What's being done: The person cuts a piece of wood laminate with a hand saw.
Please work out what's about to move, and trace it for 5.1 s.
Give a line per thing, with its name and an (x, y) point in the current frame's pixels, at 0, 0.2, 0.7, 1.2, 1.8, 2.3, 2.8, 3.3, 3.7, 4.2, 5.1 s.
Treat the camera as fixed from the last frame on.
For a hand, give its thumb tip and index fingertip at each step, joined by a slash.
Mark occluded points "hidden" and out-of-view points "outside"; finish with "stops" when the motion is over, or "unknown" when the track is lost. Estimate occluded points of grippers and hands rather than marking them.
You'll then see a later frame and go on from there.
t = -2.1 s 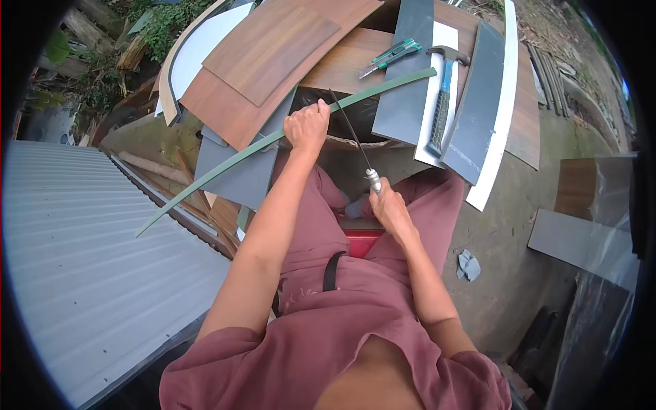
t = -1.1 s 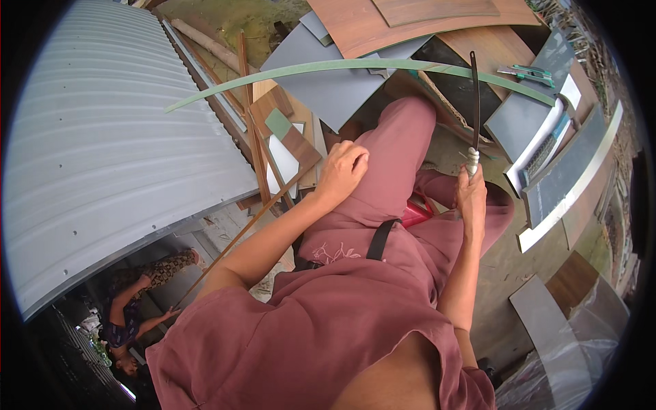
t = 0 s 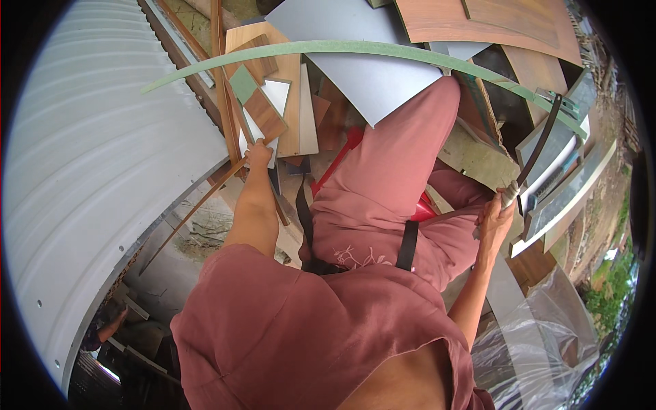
hand saw with white handle: (516, 183) (512, 181) (495, 162) (501, 171) (512, 236) (503, 228) (490, 208) (488, 207) (485, 205) (485, 199) (567, 217)
long thin green strip: (377, 47) (377, 47) (377, 47) (377, 47) (377, 47) (377, 47) (426, 22) outside outside outside outside
L-shaped wood laminate piece: (263, 114) (260, 122) (278, 253) (400, 376) (610, 209) (586, 155) (578, 145) (578, 145) (578, 145) (583, 153) (592, 152)
left hand: (270, 150)/(259, 139) (273, 152)/(264, 146) (255, 193)/(249, 187) (201, 265)/(185, 245) (614, 98)/(563, 105) (579, 105)/(551, 109) (475, 65)/(471, 35) (512, 9)/outside outside (521, 124)/(522, 81) (421, 140)/(413, 119)
right hand: (499, 192)/(498, 191) (495, 190)/(493, 189) (479, 174)/(476, 170) (487, 186)/(486, 179) (497, 237)/(498, 231) (488, 230)/(492, 224) (476, 214)/(478, 208) (474, 214)/(474, 209) (470, 212)/(471, 207) (471, 206)/(471, 201) (557, 217)/(560, 212)

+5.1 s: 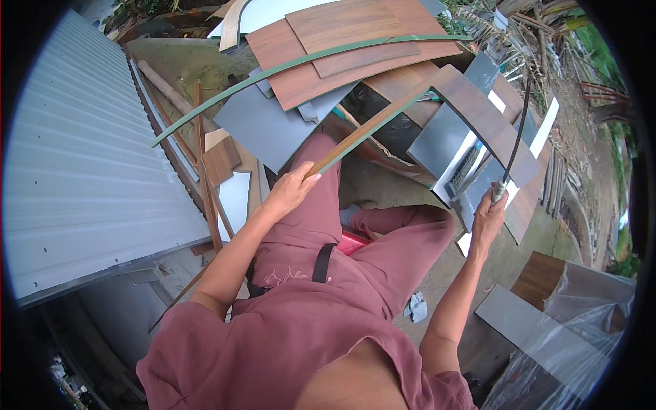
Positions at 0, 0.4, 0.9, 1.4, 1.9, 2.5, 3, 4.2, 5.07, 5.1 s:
hand saw with white handle: (502, 184) (483, 171) (411, 139) (391, 161) (381, 157) (384, 161) (383, 170) (371, 151) (375, 159) (371, 152)
L-shaped wood laminate piece: (474, 105) (485, 112) (395, 66) (398, 114) (366, 82) (365, 95) (365, 96) (372, 106) stops
left hand: (317, 177)/(313, 165) (319, 180)/(316, 178) (279, 179)/(275, 204) (278, 196)/(268, 199) (333, 150)/(321, 134) (349, 138)/(337, 136) (348, 139)/(337, 138) (352, 146)/(340, 143) stops
right hand: (491, 191)/(494, 186) (476, 186)/(482, 176) (415, 162)/(423, 158) (394, 180)/(403, 177) (386, 176)/(394, 174) (394, 183)/(401, 179) (393, 191)/(398, 189) (382, 173)/(386, 172) (383, 181)/(388, 180) (380, 173)/(385, 173)

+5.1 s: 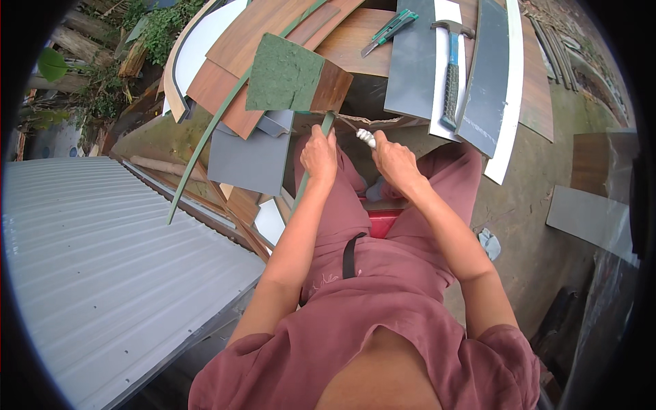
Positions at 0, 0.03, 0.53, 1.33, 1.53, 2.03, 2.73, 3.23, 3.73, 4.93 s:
hand saw with white handle: (360, 133) (353, 129) (355, 129) (368, 138) (369, 138) (367, 136) (380, 144) (387, 147) (387, 146) (352, 125)
left hand: (332, 131)/(321, 136) (333, 130)/(321, 135) (332, 131)/(321, 134) (345, 149)/(332, 131) outside/(433, 391) outside (337, 123)/(327, 123) stops
right hand: (379, 150)/(384, 146) (373, 144)/(377, 140) (372, 146)/(377, 139) (386, 155)/(392, 150) (384, 157)/(391, 149) (382, 153)/(389, 147) (396, 161)/(403, 157) (403, 165)/(409, 160) (404, 164)/(409, 159) (373, 140)/(378, 134)

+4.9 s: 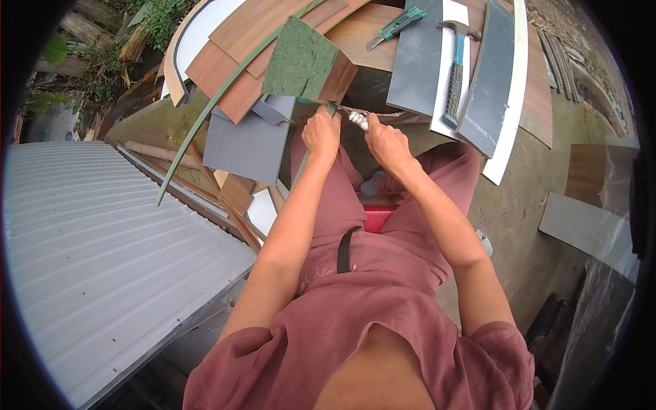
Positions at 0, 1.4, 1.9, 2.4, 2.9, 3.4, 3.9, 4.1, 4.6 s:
hand saw with white handle: (352, 116) (346, 115) (343, 112) (342, 111) (342, 110) (341, 112) (349, 117) (374, 130) (374, 125)
right hand: (372, 133)/(377, 127) (364, 132)/(369, 124) (362, 132)/(368, 124) (360, 128)/(365, 122) (361, 125)/(366, 123) (361, 127)/(367, 124) (369, 132)/(374, 127) (390, 149)/(395, 145) (387, 145)/(393, 139)

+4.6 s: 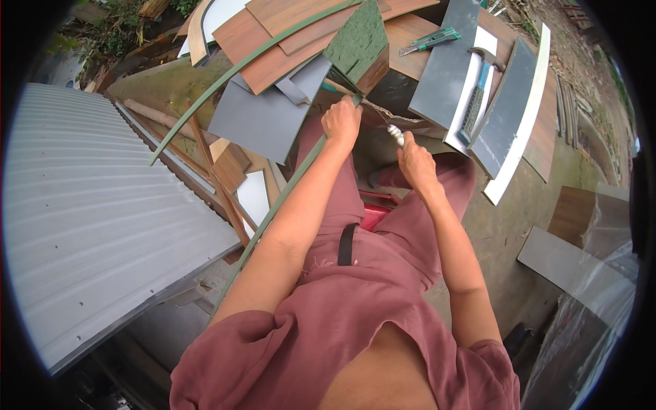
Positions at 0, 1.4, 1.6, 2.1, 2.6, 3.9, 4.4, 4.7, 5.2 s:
hand saw with white handle: (391, 127) (385, 118) (395, 126) (396, 131) (392, 133) (404, 125) (401, 120) (396, 122) (389, 125)
L-shaped wood laminate piece: (370, 66) (381, 60) (384, 58) (382, 63) (377, 62) (399, 64) (398, 60) (398, 56) (378, 60)
left hand: (358, 108)/(348, 106) (363, 106)/(354, 105) (364, 108)/(354, 105) (361, 108)/(352, 107) (359, 109)/(349, 105) (367, 106)/(362, 105) (368, 105)/(360, 105) (367, 105)/(358, 105) (362, 107)/(351, 104)
right hand: (399, 148)/(406, 144) (391, 140)/(400, 134) (401, 148)/(409, 142) (404, 154)/(411, 144) (399, 156)/(405, 147) (405, 141)/(409, 135) (402, 138)/(408, 129) (399, 141)/(404, 132) (397, 147)/(403, 138)

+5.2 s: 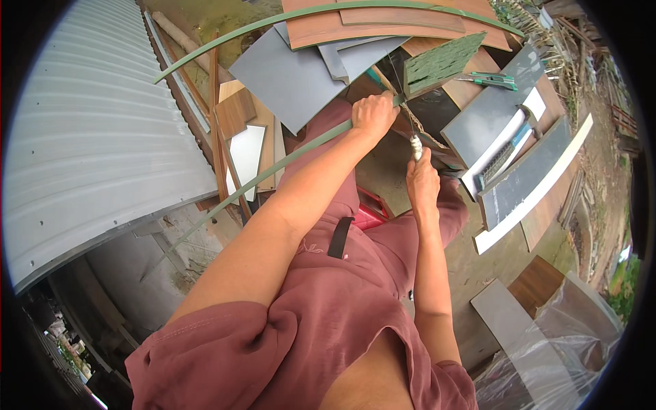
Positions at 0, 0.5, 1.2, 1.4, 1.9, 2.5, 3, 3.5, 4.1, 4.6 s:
hand saw with white handle: (414, 137) (415, 144) (409, 127) (414, 157) (416, 156) (412, 139) (414, 146) (415, 148) (412, 133) (413, 134)
right hand: (412, 161)/(421, 156) (413, 169)/(422, 163) (407, 151)/(416, 145) (410, 177)/(419, 170) (411, 179)/(420, 174) (409, 165)/(418, 158) (410, 171)/(420, 164) (411, 173)/(421, 167) (408, 158)/(418, 151) (410, 158)/(419, 152)

